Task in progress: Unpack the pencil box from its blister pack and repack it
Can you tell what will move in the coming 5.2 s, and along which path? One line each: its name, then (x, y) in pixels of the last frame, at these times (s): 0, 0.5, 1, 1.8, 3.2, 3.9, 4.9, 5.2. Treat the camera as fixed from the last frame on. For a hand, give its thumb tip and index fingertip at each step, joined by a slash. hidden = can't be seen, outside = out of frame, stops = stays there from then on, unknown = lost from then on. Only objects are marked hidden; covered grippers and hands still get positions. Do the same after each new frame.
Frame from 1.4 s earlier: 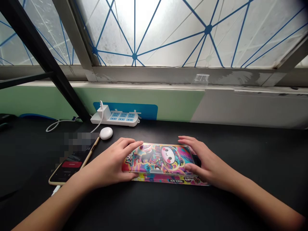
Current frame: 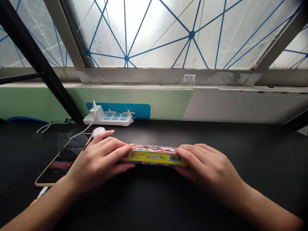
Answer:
colorful cartoon pencil box: (153, 157) hidden hidden hidden (142, 154) (138, 152) (142, 150) (138, 149)
printed cardboard backing card: (154, 149) (156, 155) (154, 151) (183, 158) (189, 157) (189, 150) (206, 154) (216, 154)
clear plastic blister tray: (154, 161) hidden hidden hidden (137, 157) (135, 153) (140, 153) (138, 152)
left hand: (128, 161)/(134, 149) (134, 166)/(136, 156) (119, 143)/(122, 131) (140, 153)/(136, 137) (116, 142)/(117, 130) (139, 161)/(142, 144) (142, 158)/(147, 143) (138, 155)/(143, 141)
right hand: (179, 163)/(176, 156) (179, 164)/(168, 151) (166, 173)/(165, 148) (162, 176)/(153, 155) (182, 177)/(170, 152) (164, 170)/(156, 150) (183, 160)/(167, 155) (193, 160)/(177, 159)

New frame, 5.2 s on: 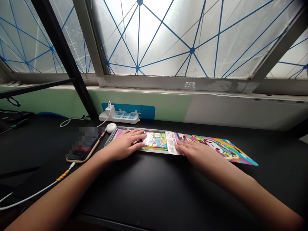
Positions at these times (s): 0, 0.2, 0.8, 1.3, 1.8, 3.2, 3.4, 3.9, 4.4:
colorful cartoon pencil box: (143, 141) (144, 139) (145, 134) (156, 135) (157, 135) (154, 134) (152, 134) (153, 135) (156, 134)
printed cardboard backing card: (208, 148) (221, 151) (180, 178) (161, 160) (161, 158) (156, 154) (154, 151) stops
clear plastic blister tray: (143, 142) (144, 141) (147, 136) (157, 135) (158, 135) (156, 134) (154, 133) (152, 134) (155, 135)
right hand: (189, 152)/(175, 151) (194, 149)/(187, 154) (149, 199)/(142, 186) (134, 181)/(125, 169) (136, 177)/(132, 171) (136, 172)/(133, 161) (154, 137)/(156, 144) (166, 138)/(169, 130) (166, 141)/(171, 129)

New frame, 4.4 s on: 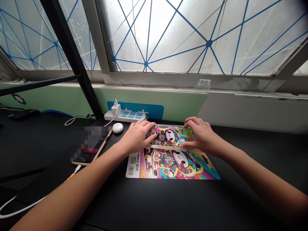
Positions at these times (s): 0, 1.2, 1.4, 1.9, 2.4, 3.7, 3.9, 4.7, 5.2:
colorful cartoon pencil box: (167, 136) (171, 170) (173, 170) (177, 177) (178, 169) (169, 170) (166, 168) (171, 167) (176, 176)
left hand: (156, 135)/(156, 125) (135, 179)/(142, 153) (135, 181)/(141, 149) (133, 183)/(137, 140) (137, 170)/(139, 155) (139, 184)/(138, 153) (139, 183)/(137, 153) (140, 182)/(139, 145) (136, 180)/(144, 152)
right hand: (179, 144)/(184, 130) (201, 190)/(198, 176) (202, 195)/(196, 168) (213, 155)/(214, 165) (231, 191)/(202, 166) (181, 165)/(178, 156) (168, 159)/(168, 156) (173, 152)/(170, 153) outside/(201, 224)

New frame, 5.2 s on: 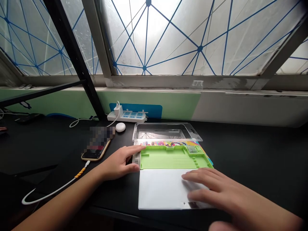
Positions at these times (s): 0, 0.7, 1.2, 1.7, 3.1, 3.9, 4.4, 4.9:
colorful cartoon pencil box: (173, 164) (173, 161) (170, 156) (160, 132) (161, 132) (157, 130) (154, 131) (151, 141)
printed cardboard backing card: (168, 144) (168, 144) (168, 144) (168, 144) (168, 144) (180, 160) (183, 169) (210, 147)
clear plastic blister tray: (166, 132) (166, 132) (166, 132) (166, 132) (164, 132) (160, 130) (158, 131) (153, 141)
left hand: (140, 168)/(146, 147) (136, 154)/(145, 142) (142, 165)/(139, 134) (152, 136)/(144, 120) (153, 138)/(151, 125) (152, 137)/(149, 122) (152, 136)/(153, 128) (155, 142)/(155, 140)
right hand: (205, 223)/(194, 198) (213, 169)/(202, 150) (206, 168)/(204, 142) (186, 139)/(185, 124) (186, 146)/(181, 136) (178, 158)/(176, 150) (178, 155)/(184, 154) (198, 134)/(206, 140)

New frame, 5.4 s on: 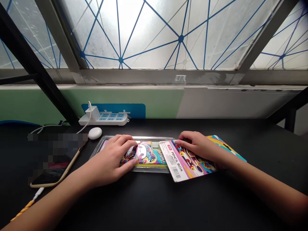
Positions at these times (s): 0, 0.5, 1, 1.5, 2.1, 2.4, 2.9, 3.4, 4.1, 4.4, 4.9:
colorful cartoon pencil box: (135, 153) (137, 155) (140, 158) (151, 156) hidden hidden hidden hidden hidden (150, 138) (152, 152)
printed cardboard backing card: (202, 156) (209, 153) (195, 166) (206, 158) (160, 160) (157, 159) (161, 162) (162, 163) (161, 157) (152, 150) (154, 161)
clear plastic blister tray: (136, 155) (139, 156) (139, 160) (151, 158) hidden hidden hidden hidden hidden (152, 137) (154, 151)
left hand: (137, 160)/(139, 147) (137, 162)/(138, 148) (145, 166)/(146, 143) (111, 126)/(116, 120) (106, 131)/(118, 122) (119, 138)/(119, 126) (124, 139)/(123, 131) (123, 143)/(122, 132) (122, 133)/(126, 132) (114, 126)/(124, 129) (126, 156)/(136, 142)
right hand: (176, 140)/(180, 145) (184, 139)/(194, 143) (172, 142)/(178, 150) (184, 149)/(185, 146) (136, 153)/(141, 139) (145, 148)/(149, 133) (174, 144)/(176, 145) (173, 147)/(178, 150) (177, 142)/(179, 142) (184, 145)/(184, 145) (183, 158)/(177, 149)

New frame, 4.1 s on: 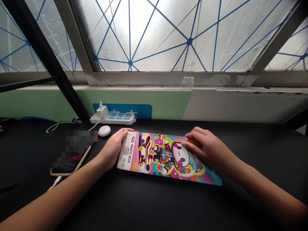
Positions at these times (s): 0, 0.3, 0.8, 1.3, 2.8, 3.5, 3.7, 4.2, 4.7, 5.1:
colorful cartoon pencil box: hidden (157, 138) (158, 151) (155, 161) hidden hidden hidden (140, 148) (139, 146) (150, 149)
printed cardboard backing card: (167, 157) (159, 149) (160, 159) (153, 179) (161, 149) (165, 149) (176, 149) (184, 149) (190, 152) (200, 152)
clear plastic blister tray: hidden (159, 137) (160, 151) (157, 164) hidden hidden hidden (136, 150) (136, 148) (146, 151)
left hand: (130, 131)/(133, 131) (124, 125)/(133, 128) (135, 153)/(143, 141) (134, 181)/(147, 149) (141, 160)/(144, 153) (131, 140)/(133, 131) (136, 141)/(136, 131) (139, 141)/(136, 133) (133, 138)/(132, 132) (132, 138)/(132, 130)
right hand: (183, 143)/(185, 143) (190, 146)/(190, 146) (189, 159)/(183, 149) (177, 175)/(169, 158) (177, 170)/(167, 155) (176, 170)/(168, 150) (172, 172)/(164, 149) (186, 170)/(175, 150) (171, 176)/(164, 148) (193, 184)/(180, 152)

